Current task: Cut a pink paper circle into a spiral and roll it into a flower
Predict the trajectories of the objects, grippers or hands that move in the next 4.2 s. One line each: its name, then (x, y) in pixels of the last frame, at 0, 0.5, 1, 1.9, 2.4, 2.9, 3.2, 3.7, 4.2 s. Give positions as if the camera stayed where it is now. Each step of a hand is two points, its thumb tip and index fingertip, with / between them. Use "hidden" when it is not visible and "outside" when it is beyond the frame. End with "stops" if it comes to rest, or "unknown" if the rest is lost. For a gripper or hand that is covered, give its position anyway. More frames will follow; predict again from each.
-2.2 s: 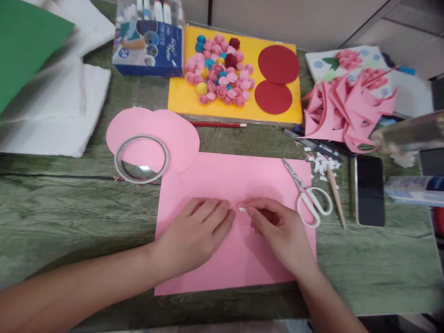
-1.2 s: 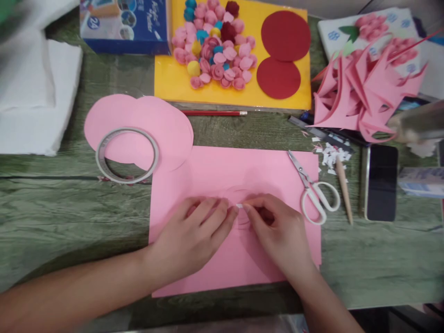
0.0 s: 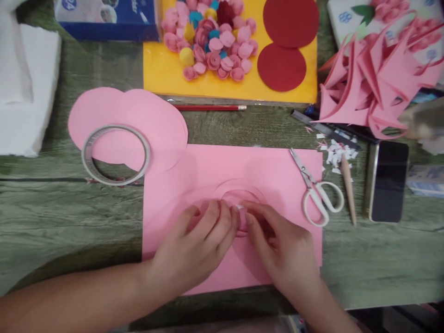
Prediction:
pink paper spiral strip: (239, 205) (240, 205) (238, 202) (236, 210) (235, 203) (234, 202) (266, 254) hidden hidden
left hand: (219, 234)/(233, 213) (221, 234)/(234, 213) (222, 230)/(234, 212) (220, 232)/(234, 216) (243, 179)/(236, 163) (243, 188)/(237, 168) (274, 269)/(256, 220) unknown
right hand: (252, 220)/(244, 209) (263, 229)/(250, 210) (253, 228)/(243, 208) (252, 225)/(243, 208) (245, 218)/(240, 211) unknown

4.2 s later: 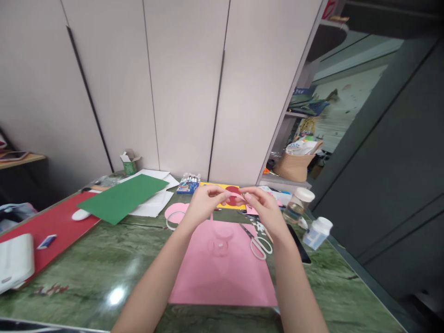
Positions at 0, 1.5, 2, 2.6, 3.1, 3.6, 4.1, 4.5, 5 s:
left hand: (229, 194)/(231, 198) (233, 196)/(230, 199) (239, 200)/(235, 202) stops
right hand: (245, 195)/(240, 192) (242, 202)/(238, 198) stops

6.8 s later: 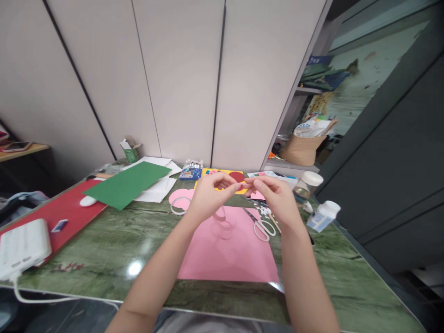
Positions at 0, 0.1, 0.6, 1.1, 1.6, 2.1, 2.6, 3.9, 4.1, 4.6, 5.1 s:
left hand: (240, 185)/(238, 188) (239, 185)/(237, 189) (241, 185)/(239, 190) (241, 186)/(239, 191) (241, 186)/(239, 191) (241, 187)/(240, 192) (243, 187)/(241, 192) (243, 191)/(244, 194) (242, 190)/(244, 192) (247, 193)/(248, 194) (245, 195)/(248, 195)
right hand: (253, 182)/(244, 181) (252, 184)/(246, 182) (248, 187)/(243, 185) (248, 187)/(243, 186) (248, 187)/(244, 188) (248, 188)/(243, 187) (248, 188)/(245, 189) (247, 191)/(249, 192) (245, 190)/(250, 192) (247, 192)/(252, 193) (245, 194)/(252, 193)

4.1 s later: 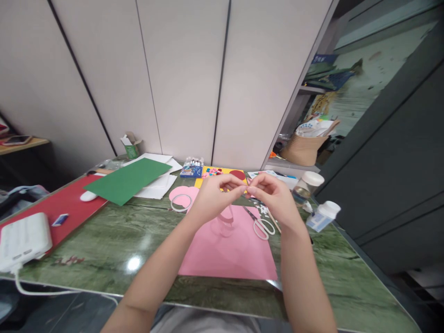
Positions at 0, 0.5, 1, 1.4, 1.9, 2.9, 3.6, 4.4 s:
pink paper spiral strip: (227, 215) (229, 215) (229, 215) (234, 215) (234, 208) (234, 216) (231, 217) (232, 213)
left hand: (244, 188)/(245, 190) (249, 191)/(249, 193) (246, 194)/(249, 194) (250, 194)/(255, 190) (245, 185)/(247, 181) (251, 200)/(249, 199) (249, 203)/(250, 204) (241, 188)/(243, 188)
right hand: (247, 189)/(252, 190) (248, 191)/(253, 191) (247, 193)/(254, 192) (248, 189)/(250, 184) (248, 183)/(253, 184) (244, 199)/(254, 198) (245, 201)/(255, 198) (243, 189)/(250, 189)

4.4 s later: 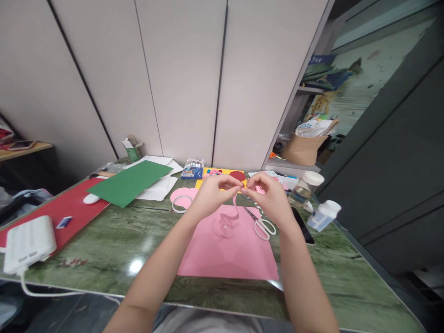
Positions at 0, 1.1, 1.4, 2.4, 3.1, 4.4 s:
left hand: (240, 188)/(243, 188) (245, 189)/(242, 176) (246, 192)/(245, 179) (249, 190)/(242, 176) (250, 198)/(247, 179) (246, 189)/(242, 177)

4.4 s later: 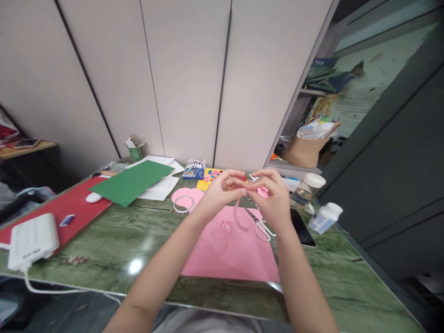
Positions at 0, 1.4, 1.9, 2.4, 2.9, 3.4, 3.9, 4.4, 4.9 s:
right hand: (248, 187)/(249, 191) (249, 192)/(241, 187) (248, 187)/(249, 189) (246, 192)/(249, 193) (248, 190)/(237, 186) (249, 189)/(252, 192) (247, 192)/(248, 192) (247, 190)/(235, 185) (247, 188)/(251, 193)

